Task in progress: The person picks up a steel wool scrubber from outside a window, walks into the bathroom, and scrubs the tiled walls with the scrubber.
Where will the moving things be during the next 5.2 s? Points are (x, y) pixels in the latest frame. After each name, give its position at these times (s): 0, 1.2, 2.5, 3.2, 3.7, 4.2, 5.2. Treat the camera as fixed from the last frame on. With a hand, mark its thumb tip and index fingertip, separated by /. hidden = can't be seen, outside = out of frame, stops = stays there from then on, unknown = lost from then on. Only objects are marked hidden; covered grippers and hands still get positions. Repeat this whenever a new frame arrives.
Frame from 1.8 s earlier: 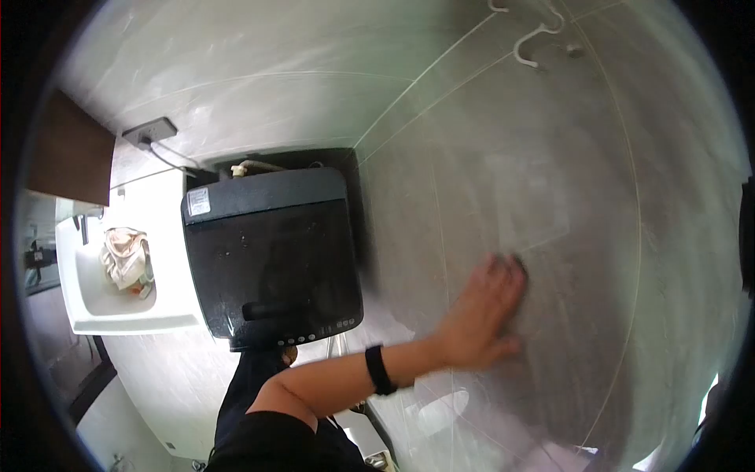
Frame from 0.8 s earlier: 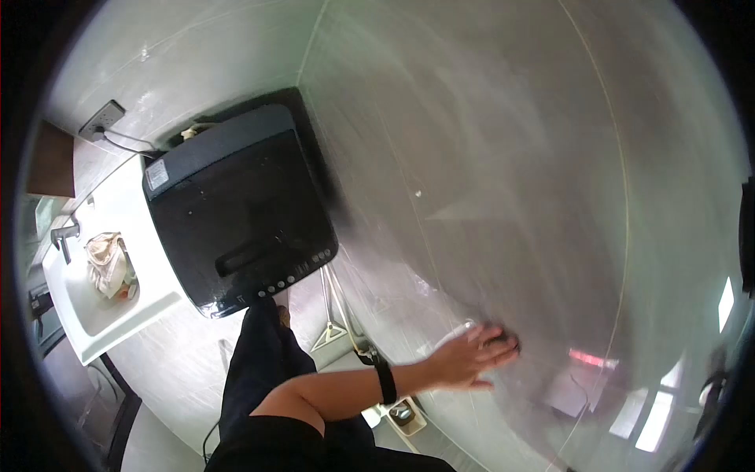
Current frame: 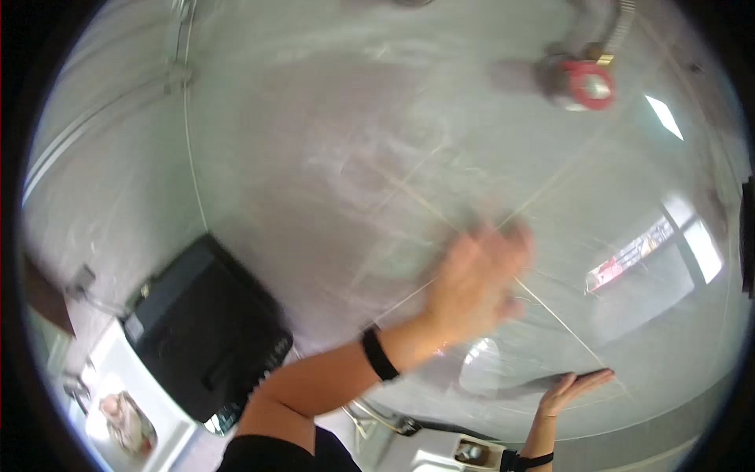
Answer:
steel wool scrubber: (490, 229) (541, 164) outside outside (687, 279) (705, 332) (572, 415)
left hand: (500, 300)/(505, 237) (526, 205)/(554, 181) (455, 65)/(490, 25) (493, 25)/(509, 4) (641, 318)/(665, 312) (681, 356)/(689, 336) (551, 422)/(570, 421)
right hand: (575, 374)/(606, 369) outside outside outside outside outside outside

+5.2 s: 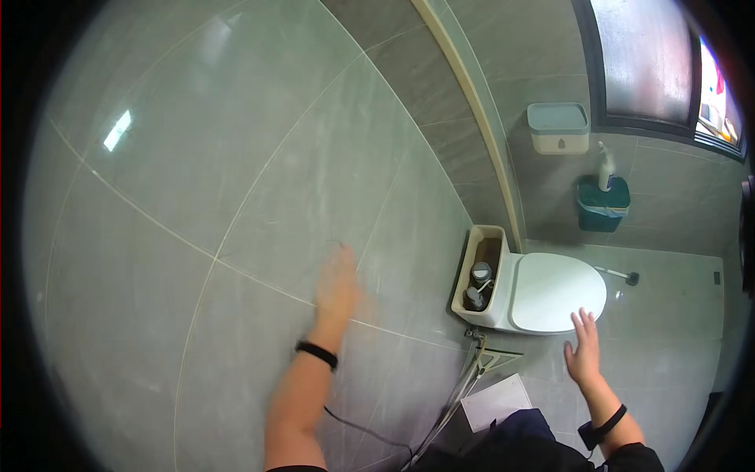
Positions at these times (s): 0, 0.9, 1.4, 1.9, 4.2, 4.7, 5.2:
steel wool scrubber: (342, 251) (365, 235) (354, 211) (366, 408) hidden hidden hidden
left hand: (358, 281)/(349, 253) (372, 267)/(366, 239) (374, 246)/(368, 220) (369, 425)/(364, 410) unknown
right hand: (568, 347)/(572, 316) (564, 334)/(570, 301) (593, 351)/(602, 321) (571, 360)/(576, 331) unknown

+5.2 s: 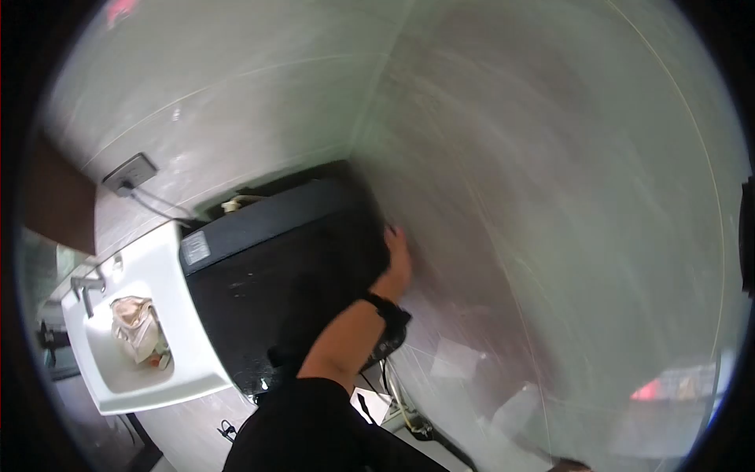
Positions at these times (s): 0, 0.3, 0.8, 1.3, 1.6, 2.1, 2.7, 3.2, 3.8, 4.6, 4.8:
steel wool scrubber: hidden (515, 357) (557, 439) (565, 429) (527, 393) (546, 398) hidden hidden hidden hidden hidden

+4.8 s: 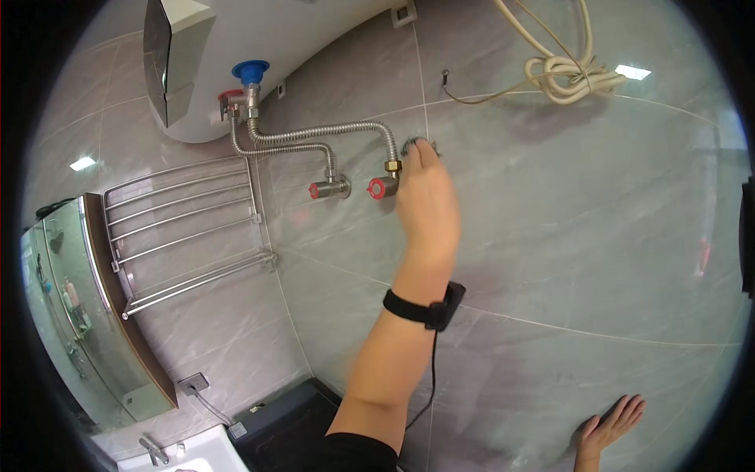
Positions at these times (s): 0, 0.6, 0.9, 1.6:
steel wool scrubber: (420, 149) (530, 113) (682, 326) (708, 81)
left hand: (437, 174)/(427, 154) (557, 167)/(558, 141) (658, 335)/(678, 317) (720, 130)/(719, 109)
right hand: (599, 415)/(630, 396) (600, 417)/(626, 396) (604, 437)/(633, 410) unknown

